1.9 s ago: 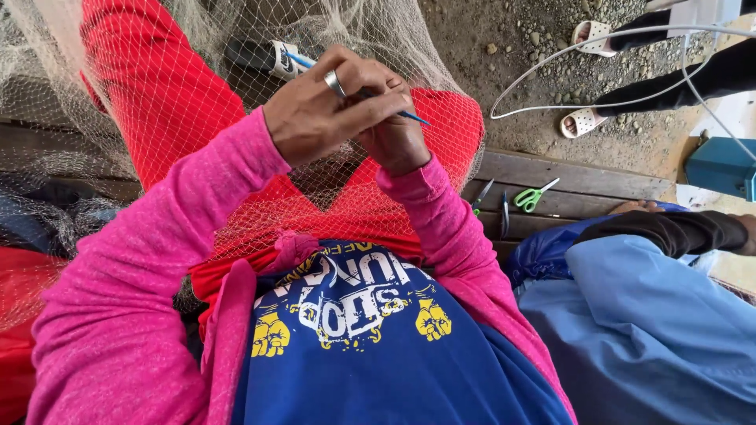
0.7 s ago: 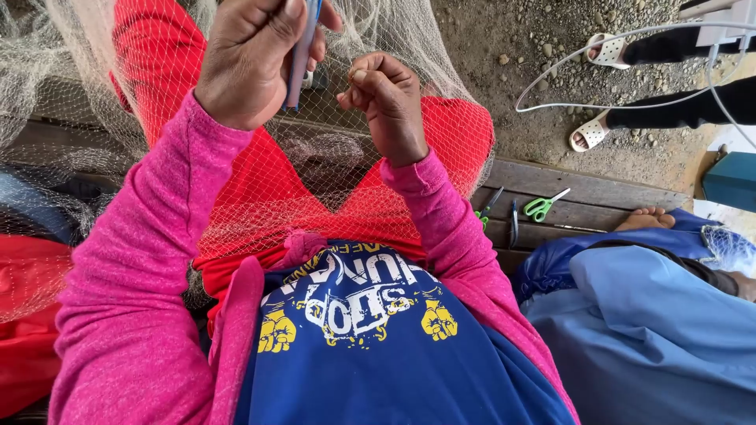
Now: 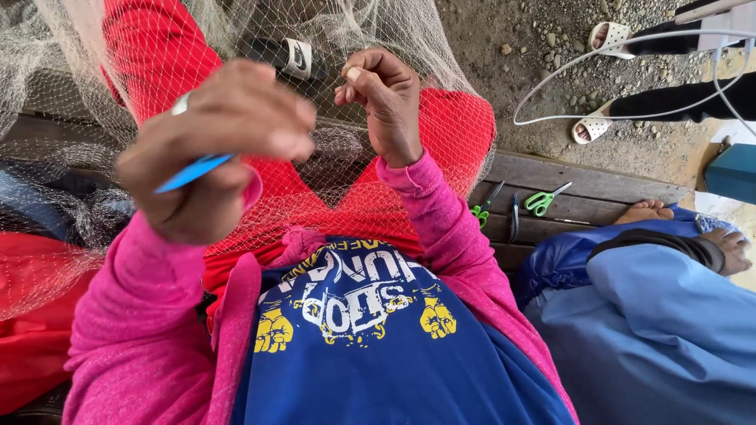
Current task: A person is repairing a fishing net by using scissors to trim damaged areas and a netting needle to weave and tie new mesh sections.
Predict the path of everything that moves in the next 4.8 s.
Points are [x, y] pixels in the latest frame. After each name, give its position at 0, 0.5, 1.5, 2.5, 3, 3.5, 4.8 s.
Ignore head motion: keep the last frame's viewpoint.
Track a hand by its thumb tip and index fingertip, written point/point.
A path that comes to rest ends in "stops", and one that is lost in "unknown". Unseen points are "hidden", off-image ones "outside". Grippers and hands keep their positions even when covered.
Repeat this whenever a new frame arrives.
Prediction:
blue netting needle with little twine: [198, 171] [170, 244] [352, 235] [404, 210] [409, 152] [523, 207] [497, 228]
blue netting needle wound with twine: [515, 216] [515, 216] [515, 216] [470, 202] [384, 169] [248, 92] [358, 147]
white mesh fishing net: [319, 118] [294, 125] [285, 100] stops
left hand: [233, 159]/[281, 146] [189, 252]/[237, 221] [357, 238]/[372, 226] [409, 202]/[411, 187] [354, 145]/[359, 124] [246, 68]/[256, 60] [350, 138]/[348, 119]
right hand: [349, 73]/[348, 73] [347, 71]/[345, 72] [488, 129]/[495, 116] [457, 197]/[456, 188] [379, 183]/[362, 167] [507, 207]/[511, 208] [354, 150]/[361, 119]

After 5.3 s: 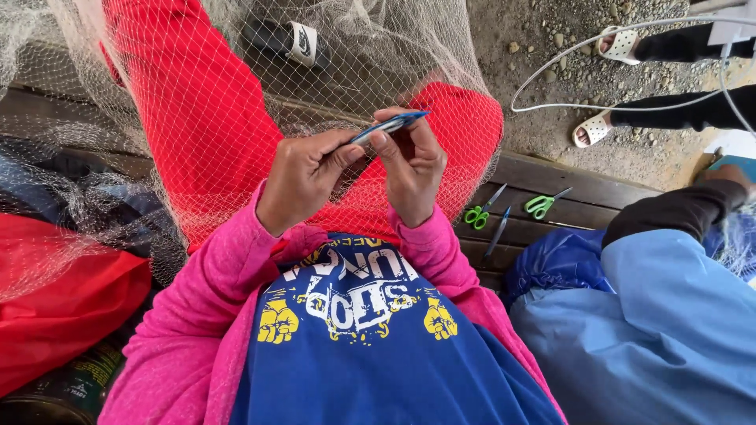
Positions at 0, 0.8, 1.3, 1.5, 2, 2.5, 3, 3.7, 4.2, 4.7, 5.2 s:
blue netting needle wound with twine: [380, 129] [394, 112] [400, 107] [426, 110] [460, 105] [356, 111] [349, 21] [412, 31] [511, 182] [517, 226] [511, 236]
white mesh fishing net: [289, 112] [289, 112] [289, 112] [289, 112] [289, 112] [289, 112] [356, 100] [293, 94] [334, 103] [322, 117] [323, 123]
left hand: [359, 145]/[369, 141] [351, 174]/[360, 161] [345, 132]/[355, 131] [327, 142]/[336, 139] [227, 138]/[226, 136] [346, 114]/[361, 110] [343, 14]/[350, 9] [394, 39]/[416, 18] [531, 191]/[544, 196] [530, 230]/[551, 241] [525, 245]/[546, 252]
right hand: [376, 132]/[380, 116] [407, 99]/[390, 93] [399, 112]/[390, 87] [433, 103]/[420, 88] [479, 93]/[476, 83] [343, 141]/[378, 82] [385, 22]/outside [414, 51]/[408, 35] [405, 46]/[395, 39] [399, 47]/[391, 44] [401, 61]/[398, 55]

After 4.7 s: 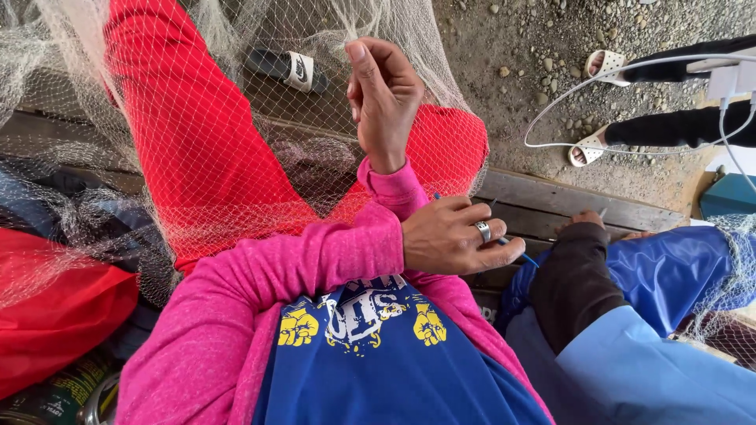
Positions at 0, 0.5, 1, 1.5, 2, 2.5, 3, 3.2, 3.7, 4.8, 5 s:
blue netting needle wound with twine: [487, 230] [483, 242] [481, 258] [481, 263] [475, 262] [343, 131] [291, 114] [284, 116] [297, 115] [339, 98] [333, 98]
white mesh fishing net: [289, 124] [291, 130] [292, 130] [293, 128] [288, 128] [268, 113] [282, 95] [284, 97] [309, 137] [227, 115] [209, 110]
left hand: [500, 233]/[519, 244] [498, 250]/[518, 257] [502, 279]/[518, 280] [500, 281]/[518, 284] [494, 276]/[511, 279] [363, 148]/[376, 124] [288, 114]/[300, 103] [280, 119]/[295, 106] [298, 114]/[311, 110] [330, 94]/[350, 79] [332, 82]/[352, 65]
right hand: [359, 57]/[352, 56] [363, 71]/[359, 65] [358, 73]/[357, 73] [359, 69]/[357, 68] [358, 65]/[357, 63] [375, 77]/[374, 76] [353, 102]/[351, 102] [349, 106]/[346, 102] [340, 116]/[341, 113] [349, 106]/[353, 117] [339, 108]/[346, 122]

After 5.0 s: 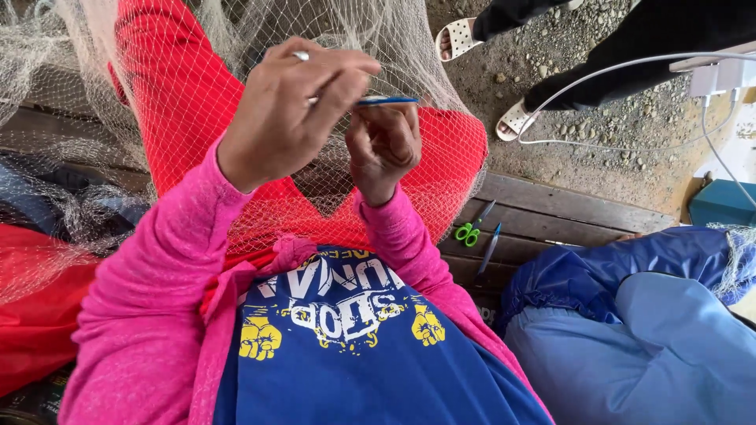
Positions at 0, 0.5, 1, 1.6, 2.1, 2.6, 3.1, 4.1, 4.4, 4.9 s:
blue netting needle wound with twine: [354, 102] [355, 81] [343, 118] [330, 161] [379, 234] [270, 203] [316, 118] [300, 184] [301, 188] [306, 190]
white mesh fishing net: [236, 112] [259, 114] [309, 149] [291, 123] [291, 127] [282, 130] [241, 125] [282, 130] stops
left hand: [359, 87]/[377, 71] [391, 77]/[375, 81] unknown
right hand: [357, 112]/[364, 125] [350, 120]/[361, 136] [371, 98]/[372, 97] [363, 117]/[361, 118] [354, 111]/[354, 108] [344, 112]/[346, 108] [358, 118]/[360, 119] [358, 119]/[356, 115] [355, 128]/[350, 125] [361, 129]/[356, 127]

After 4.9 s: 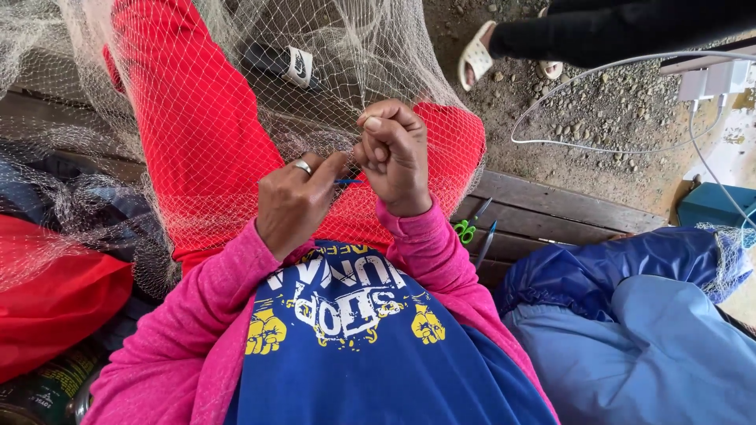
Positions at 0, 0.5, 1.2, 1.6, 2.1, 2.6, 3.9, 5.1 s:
blue netting needle wound with twine: [310, 182] [310, 130] [352, 110] [361, 111] [289, 86] [304, 118] [341, 206] [328, 140]
white mesh fishing net: [289, 124] [289, 102] [263, 109] [199, 105] [322, 171] [326, 194] [301, 150] [295, 114]
left hand: [330, 172]/[339, 160] [310, 131]/[330, 111] [357, 118]/[372, 100] [399, 114]/[411, 108] [333, 77]/[347, 93] [346, 126]/[352, 140] [359, 205]/[371, 182] [341, 137]/[349, 123]
right hand: [368, 121]/[362, 118] [368, 119]/[367, 119] [355, 122]/[357, 123] [372, 113]/[374, 113] [380, 104]/[386, 109] [387, 117]/[390, 120] [364, 140]/[366, 146] [369, 132]/[371, 132]

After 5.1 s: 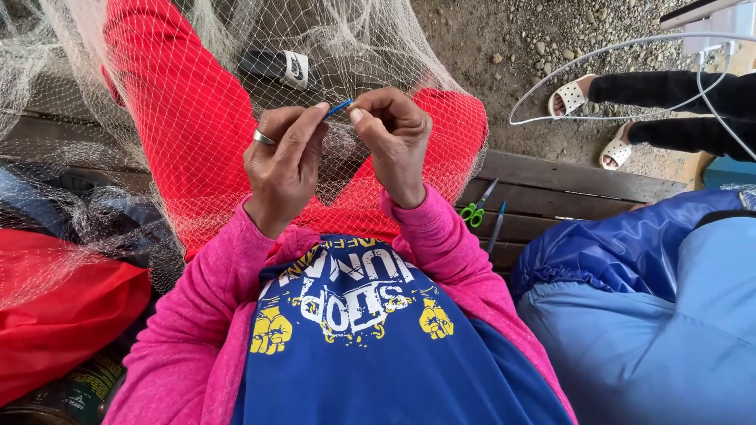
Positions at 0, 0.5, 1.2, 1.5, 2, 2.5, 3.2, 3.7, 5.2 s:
blue netting needle wound with twine: [307, 123] [339, 100] [272, 88] [274, 83] [357, 179] [296, 187] [334, 186] [342, 199] [333, 196]
white mesh fishing net: [272, 100] [248, 121] [330, 152] [330, 165] [291, 130] [290, 128] [290, 128] [288, 129] [284, 127]
left hand: [320, 120]/[325, 103] [354, 104]/[353, 78] [323, 80]/[333, 86] [325, 82]/[323, 99] [363, 199]/[382, 201] [304, 191]/[313, 166] [342, 190]/[359, 169] [352, 198]/[366, 183] [341, 196]/[357, 181]
right hand: [347, 112]/[349, 113] [347, 118]/[347, 119] [356, 94]/[356, 100] [349, 100]/[350, 106] [351, 110]/[351, 110] [357, 104]/[358, 106] [355, 118]/[353, 115] [360, 124]/[358, 122] [359, 125]/[361, 126]

